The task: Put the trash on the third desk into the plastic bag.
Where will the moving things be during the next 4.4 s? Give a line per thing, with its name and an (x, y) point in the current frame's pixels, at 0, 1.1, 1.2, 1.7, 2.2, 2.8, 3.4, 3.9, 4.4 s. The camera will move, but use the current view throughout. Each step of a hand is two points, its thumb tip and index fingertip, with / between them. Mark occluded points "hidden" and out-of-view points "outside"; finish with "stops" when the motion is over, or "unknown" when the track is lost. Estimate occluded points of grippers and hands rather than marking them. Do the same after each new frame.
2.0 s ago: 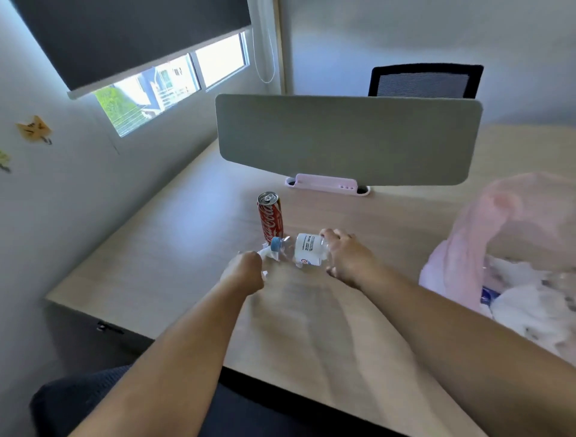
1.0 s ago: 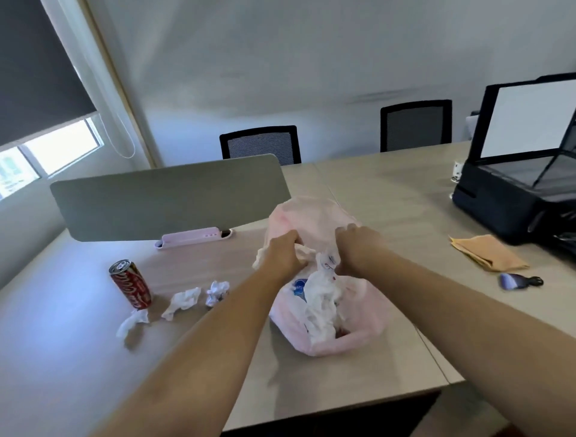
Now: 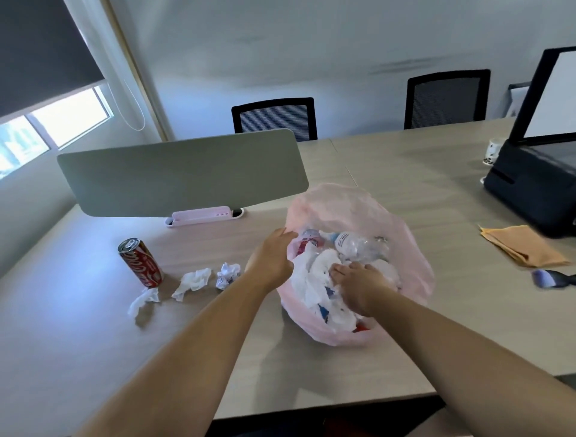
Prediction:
red Coca-Cola can: (140, 263) (140, 263) (140, 263) (140, 263) (140, 263) (140, 263) (140, 263) (159, 273) (230, 214)
pink plastic bag: (353, 266) (345, 268) (345, 268) (345, 268) (345, 268) (345, 268) (345, 268) (345, 268) (337, 286)
bunch of white tissues: (193, 282) (193, 282) (185, 289) (181, 269) (319, 199) hidden hidden hidden hidden
crumpled printed paper ball: (228, 275) (232, 277) (234, 286) (214, 255) (275, 286) (365, 333) stops
left hand: (285, 260)/(297, 232) (190, 305)/(187, 288) (187, 302)/(184, 297) (171, 264)/(177, 265) (309, 210)/(312, 210) (266, 215)/(276, 215) (129, 266)/(101, 236) (153, 263)/(142, 246) (224, 201)/(214, 177)
right hand: (343, 285)/(332, 267) (230, 296)/(223, 288) (229, 295)/(230, 291) (216, 255)/(214, 256) (340, 221)/(338, 221) (334, 215)/(326, 226) (259, 242)/(278, 205) (290, 243)/(284, 214) (307, 210)/(308, 191)

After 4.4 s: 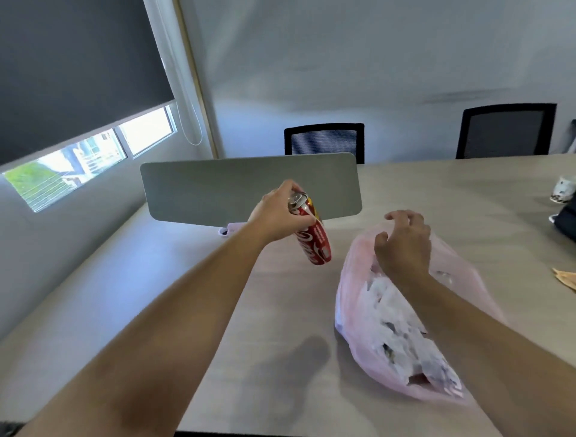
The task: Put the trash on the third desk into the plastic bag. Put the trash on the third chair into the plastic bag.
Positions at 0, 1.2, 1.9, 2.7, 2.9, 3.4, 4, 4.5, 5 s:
red Coca-Cola can: (311, 230) (251, 265) stops
pink plastic bag: (405, 315) (381, 305) (282, 269) (262, 267) stops
left hand: (312, 218)/(302, 194) (337, 308)/(336, 283) (221, 255)/(219, 225) (175, 362)/(156, 316) outside/(135, 434) outside outside outside outside
right hand: (388, 234)/(389, 215) (505, 261)/(483, 252) (355, 221)/(345, 221) (315, 292)/(311, 290) (305, 400)/(301, 400) outside unknown

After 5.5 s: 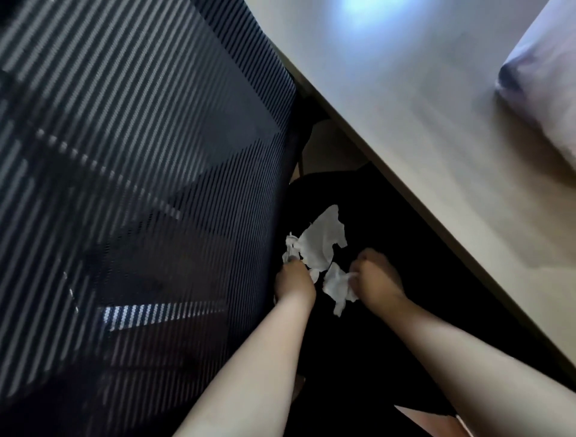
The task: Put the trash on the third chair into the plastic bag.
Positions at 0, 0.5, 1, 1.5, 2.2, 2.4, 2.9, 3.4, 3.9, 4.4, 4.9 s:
black mesh office chair: (144, 207) (144, 207) (144, 207) (144, 207) (144, 207) (144, 207) (108, 165) (129, 369) outside outside hidden
long crumpled white tissue: (293, 255) (301, 246) (314, 228) hidden hidden hidden hidden hidden hidden hidden hidden
crumpled white tissue: (338, 286) (335, 270) (340, 240) hidden hidden hidden hidden hidden hidden hidden hidden
flat white tissue: (321, 238) (322, 238) (339, 223) hidden hidden hidden hidden hidden hidden hidden hidden
left hand: (297, 279)/(294, 265) (291, 246)/(294, 251) (293, 217)/(290, 218) unknown
right hand: (355, 275)/(352, 273) (331, 234)/(329, 237) (357, 217)/(351, 220) unknown

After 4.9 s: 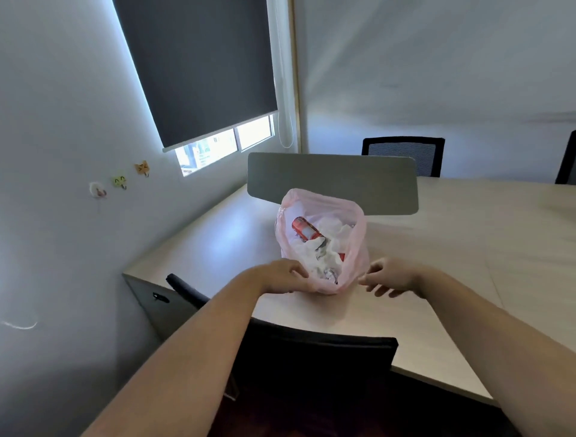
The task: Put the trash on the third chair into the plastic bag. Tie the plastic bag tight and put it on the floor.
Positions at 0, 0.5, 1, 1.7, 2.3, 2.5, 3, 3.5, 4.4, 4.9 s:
pink plastic bag: (321, 241) (321, 241) (328, 243) (321, 250) (324, 249) (325, 251) (330, 261) (339, 268) (336, 278) (326, 278)
left hand: (321, 287)/(309, 279) (286, 231)/(271, 216) (288, 230)/(290, 233) (275, 203)/(274, 202) (243, 199)/(243, 194) (249, 198)/(251, 194) (269, 189)/(273, 187) (289, 199)/(295, 204) (312, 217)/(306, 220) (315, 208)/(317, 219)
right hand: (356, 279)/(363, 283) (349, 235)/(357, 236) (357, 225)/(355, 234) (352, 199)/(356, 208) (413, 199)/(416, 198) (417, 190)/(421, 183) (321, 226)/(319, 223) (325, 244)/(318, 245) (342, 225)/(362, 223) (337, 219)/(327, 219)

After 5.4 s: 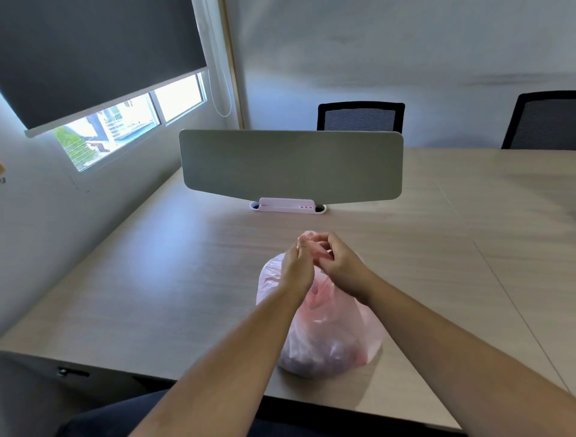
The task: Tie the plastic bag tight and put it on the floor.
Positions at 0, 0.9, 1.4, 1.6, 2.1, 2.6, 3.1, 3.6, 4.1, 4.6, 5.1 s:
pink plastic bag: (324, 320) (327, 319) (328, 321) (329, 320) (321, 312) (316, 306) (327, 307) (291, 230) outside outside outside
left hand: (298, 235)/(317, 240) (323, 272)/(319, 261) (325, 267)/(320, 270) (317, 249)/(318, 266) (272, 281)/(268, 295) (308, 219)/(311, 215) (334, 248)/(322, 243) (212, 218)/(219, 221) unknown
right hand: (310, 255)/(307, 244) (332, 246)/(326, 249) (329, 242)/(324, 250) (333, 234)/(331, 239) (366, 266)/(366, 270) (322, 239)/(310, 240) (302, 213)/(297, 219) (390, 181)/(381, 175) unknown

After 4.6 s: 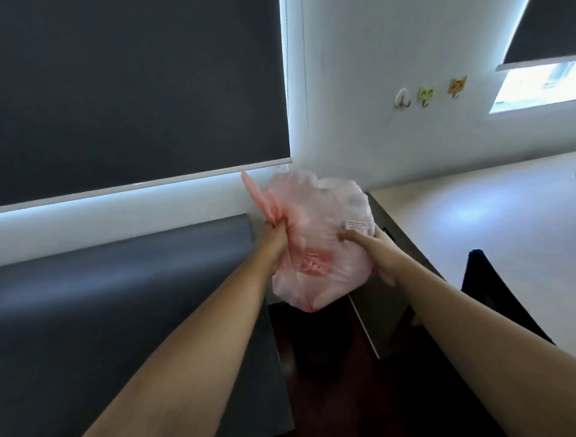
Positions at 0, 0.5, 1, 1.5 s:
pink plastic bag: (317, 239) (322, 279) (320, 286) (316, 303)
left hand: (287, 211)/(293, 216) (299, 270)/(299, 275) (299, 288)/(304, 301) (304, 291)/(307, 296)
right hand: (337, 236)/(342, 225) (331, 278)/(342, 272) (329, 306)/(339, 299) (334, 308)/(334, 309)

